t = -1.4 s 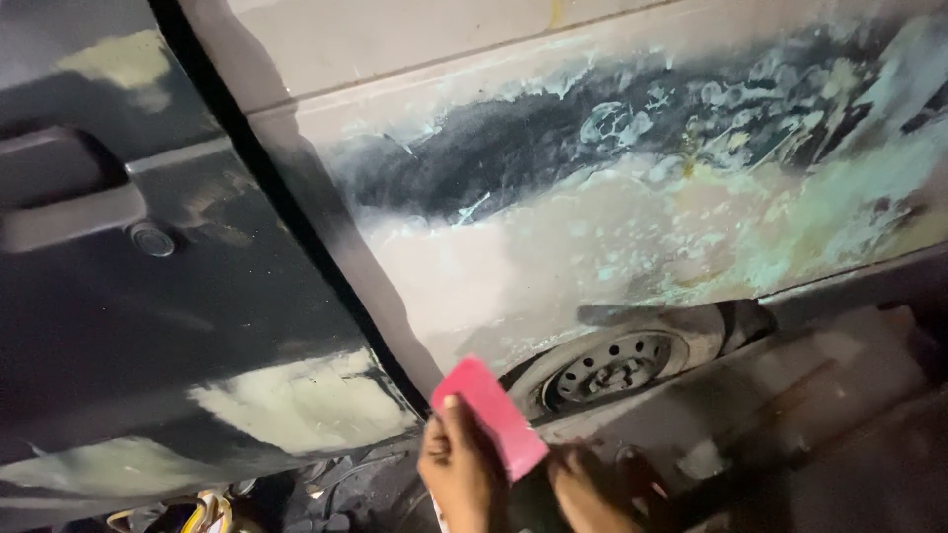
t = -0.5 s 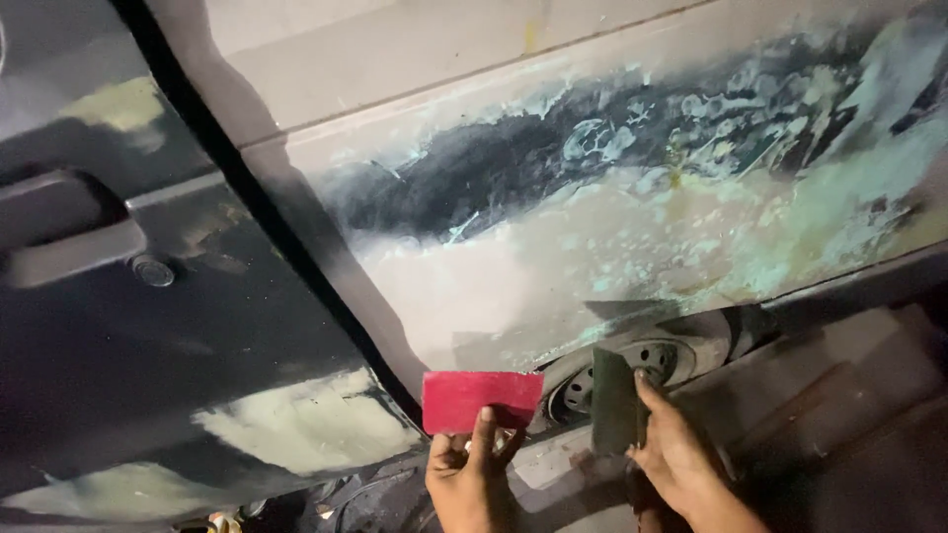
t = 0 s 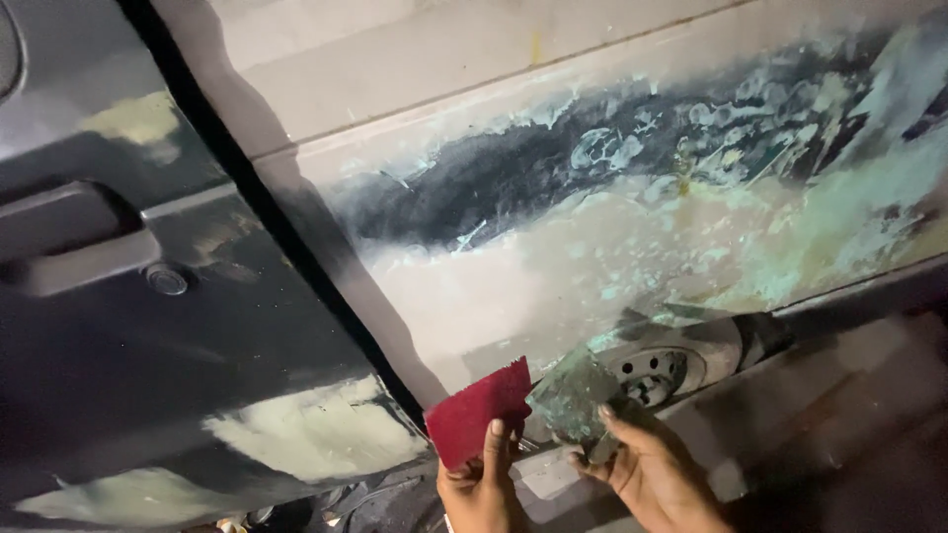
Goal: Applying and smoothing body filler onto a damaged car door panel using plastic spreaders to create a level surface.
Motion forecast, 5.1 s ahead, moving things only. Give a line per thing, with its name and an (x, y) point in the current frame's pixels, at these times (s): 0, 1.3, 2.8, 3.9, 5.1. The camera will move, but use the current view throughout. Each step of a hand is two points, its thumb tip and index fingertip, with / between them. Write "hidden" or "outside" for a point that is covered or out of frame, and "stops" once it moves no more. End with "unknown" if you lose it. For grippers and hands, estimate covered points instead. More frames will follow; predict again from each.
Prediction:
pink plastic spreader: (478, 413) (511, 429) (484, 415) (526, 430) (506, 432)
filler-stained metal scraper: (575, 400) (603, 390) (605, 421) (644, 401) (681, 417)
left hand: (496, 421)/(479, 413) (515, 439)/(490, 419) (483, 426)/(466, 473) (515, 435)/(526, 426) (493, 427)/(499, 422)
right hand: (602, 416)/(597, 406) (629, 402)/(637, 369) (617, 429)/(609, 409) (648, 420)/(649, 421) (645, 397)/(605, 398)

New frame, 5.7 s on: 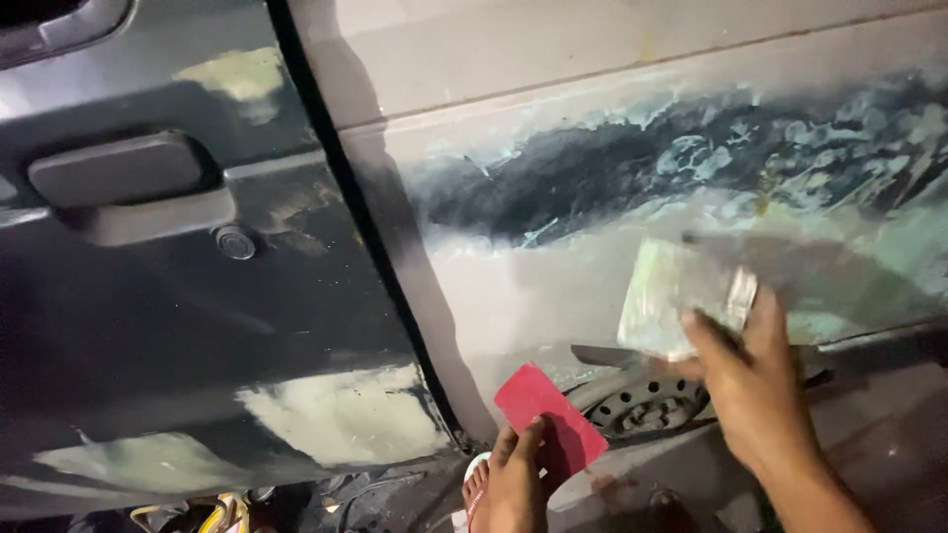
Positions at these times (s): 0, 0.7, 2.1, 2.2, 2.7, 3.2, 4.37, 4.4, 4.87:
pink plastic spreader: (550, 423) (544, 421) (530, 405) (533, 399) (529, 401) (551, 394) (573, 418) (573, 419) (560, 437)
filler-stained metal scraper: (681, 302) (566, 314) (541, 315) (593, 276) (541, 281) (673, 389) (648, 430) (646, 432) (639, 455)
left hand: (538, 421)/(539, 418) (531, 421)/(532, 420) (534, 410)/(530, 409) (536, 409)/(527, 432) (533, 411)/(532, 404) (552, 407)/(545, 413) (573, 430)/(558, 441) (570, 432)/(560, 428) (553, 432)/(538, 425)
right hand: (691, 319)/(715, 297) (605, 351)/(544, 320) (588, 343)/(535, 300) (615, 310)/(592, 259) (563, 321)/(538, 266) (672, 382)/(673, 374) (625, 454)/(619, 414) (624, 457)/(617, 416) (614, 480)/(623, 444)

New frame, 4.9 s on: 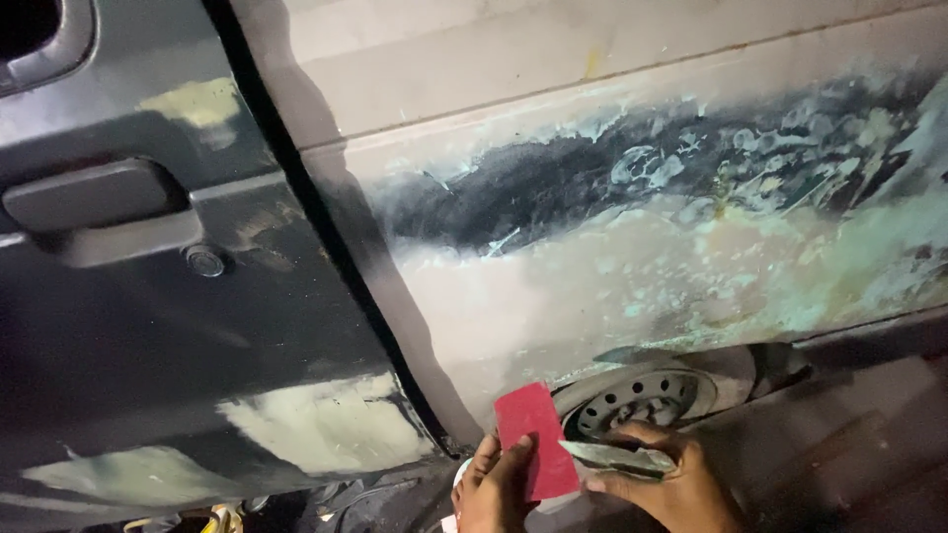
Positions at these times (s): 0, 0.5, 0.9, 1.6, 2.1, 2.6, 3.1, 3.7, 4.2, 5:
pink plastic spreader: (536, 441) (530, 439) (536, 436) (542, 432) (520, 430) (507, 430) (515, 428) (465, 429) (485, 429) (502, 433)
filler-stained metal scraper: (616, 457) (652, 436) (608, 467) (611, 449) (638, 438) (578, 527) (630, 420) (556, 491) (560, 480) (565, 471)
left hand: (527, 437)/(516, 431) (515, 430)/(520, 411) (517, 430)/(518, 451) (522, 428)/(514, 428) (505, 428)/(504, 454) (492, 428)/(497, 443) (496, 429)/(507, 413) (451, 429)/(470, 449) (481, 427)/(491, 452) (496, 431)/(485, 433)
right hand: (592, 483)/(601, 447) (644, 462)/(643, 427) (642, 461)/(613, 443) (665, 470)/(657, 430) (729, 416)/(701, 431) (609, 514)/(581, 514) (675, 446)/(635, 412) (567, 532)/(535, 484) (574, 520)/(543, 474) (580, 503)/(548, 461)

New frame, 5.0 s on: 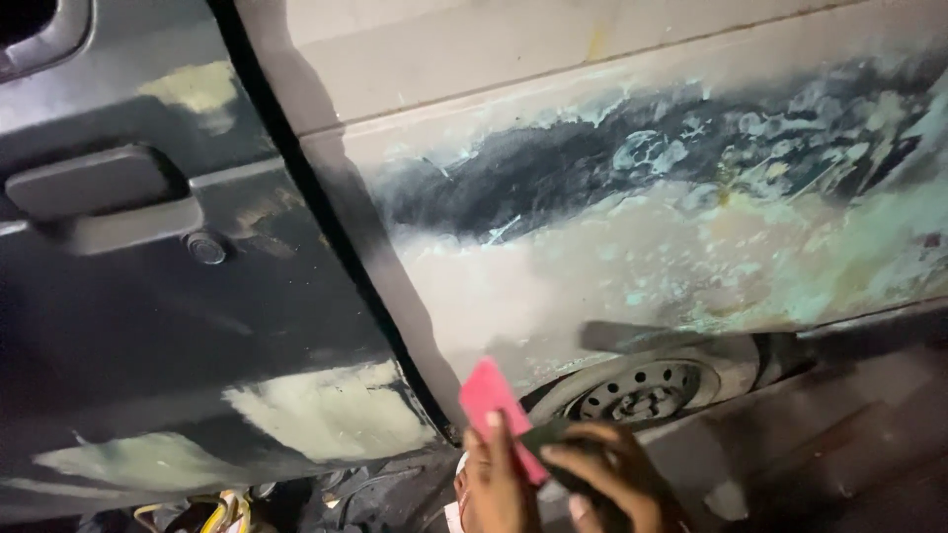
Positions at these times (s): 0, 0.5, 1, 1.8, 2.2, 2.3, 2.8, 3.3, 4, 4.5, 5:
pink plastic spreader: (502, 420) (549, 441) (512, 425) (501, 427) (532, 439) (541, 440) (546, 437) (584, 459) (525, 437) (549, 442) (548, 447)
filler-stained metal scraper: (564, 456) (582, 432) (564, 459) (579, 479) (609, 460) (618, 453) (622, 442) (622, 422) (585, 458) (604, 436) (648, 408)
left hand: (496, 419)/(486, 421) (540, 434)/(540, 424) (515, 427)/(515, 429) (478, 419)/(496, 420) (518, 428)/(526, 426) (526, 429)/(530, 414) (533, 431)/(532, 428) (564, 447)/(556, 439) (513, 428)/(529, 427) (530, 432)/(544, 433) (533, 427)/(549, 419)
right hand: (579, 487)/(547, 446) (580, 465)/(558, 418) (570, 486)/(548, 439) (629, 483)/(565, 449) (656, 466)/(602, 424) (666, 461)/(621, 418) (666, 452)/(624, 413) (652, 446)/(627, 405) (627, 467)/(595, 431) (633, 447)/(599, 417) (644, 409)/(649, 381)

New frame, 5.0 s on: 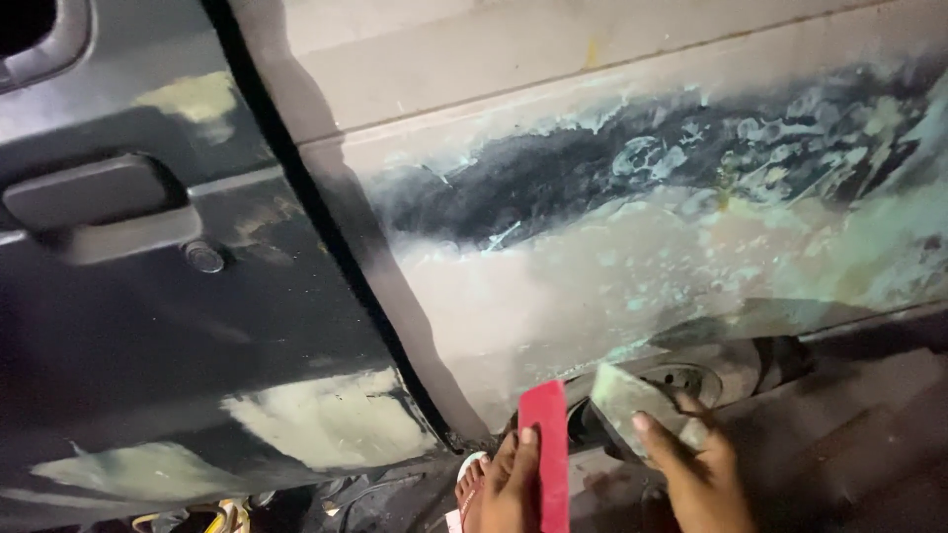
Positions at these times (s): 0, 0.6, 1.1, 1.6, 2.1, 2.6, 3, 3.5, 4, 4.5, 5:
pink plastic spreader: (545, 455) (520, 458) (486, 446) (519, 447) (545, 459) (493, 445) (512, 448) (548, 468) (515, 461) (516, 439) (545, 470)
filler-stained metal scraper: (646, 415) (612, 441) (561, 524) (585, 462) (616, 421) (613, 447) (625, 441) (643, 429) (598, 478) (597, 468) (631, 446)
left hand: (530, 434)/(546, 426) (507, 429)/(517, 455) (468, 420)/(485, 413) (502, 426)/(518, 425) (523, 432)/(517, 420) (472, 425)/(491, 437) (491, 432)/(508, 458) (522, 445)/(509, 434) (503, 429)/(519, 474) (512, 431)/(503, 468) (528, 443)/(541, 471)
right hand: (642, 416)/(646, 387) (613, 450)/(594, 433) (579, 523)/(569, 514) (588, 473)/(581, 448) (614, 430)/(611, 415) (619, 468)/(620, 436) (630, 425)/(631, 403) (645, 433)/(644, 417) (605, 483)/(597, 462) (611, 468)/(597, 453) (638, 428)/(622, 401)

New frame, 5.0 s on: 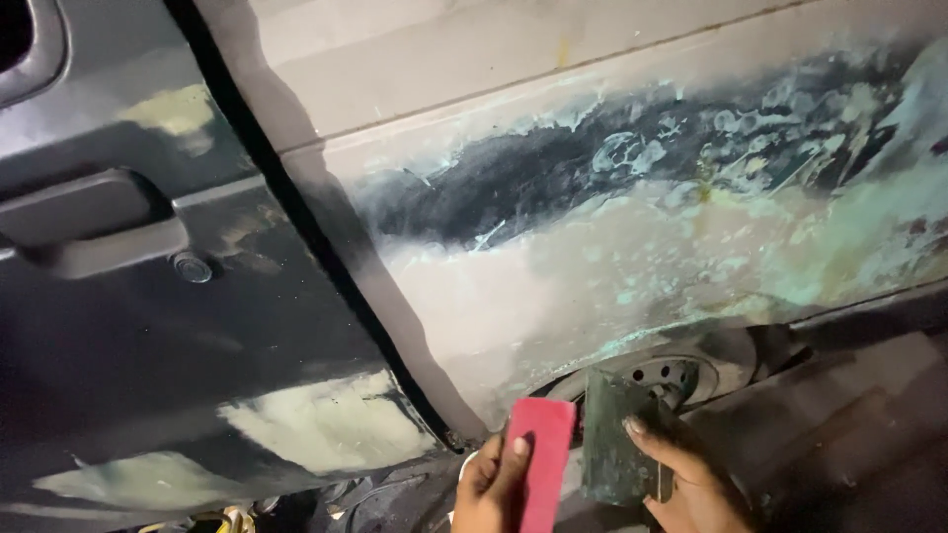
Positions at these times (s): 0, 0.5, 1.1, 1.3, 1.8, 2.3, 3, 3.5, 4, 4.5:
pink plastic spreader: (539, 465) (518, 459) (539, 446) (539, 443) (514, 447) (536, 453) (533, 464) (529, 453) (532, 422) (525, 432)
filler-stained metal scraper: (624, 438) (600, 466) (607, 406) (599, 416) (625, 412) (604, 452) (648, 415) (657, 401) (598, 440) (610, 430)
left hand: (521, 438)/(535, 466) (505, 432)/(524, 436) (512, 431)/(518, 441) (510, 434)/(515, 447) (494, 427)/(503, 428) (516, 427)/(528, 437) (510, 434)/(514, 463) (508, 427)/(524, 438) (519, 427)/(512, 455) (512, 440)/(514, 421)
right hand: (629, 421)/(614, 394) (603, 464)/(606, 433) (633, 417)/(632, 394) (620, 429)/(617, 406) (648, 407)/(656, 381) (627, 424)/(645, 394) (657, 403)/(656, 383) (674, 386)/(676, 374) (613, 428)/(620, 397) (642, 422)/(618, 418)

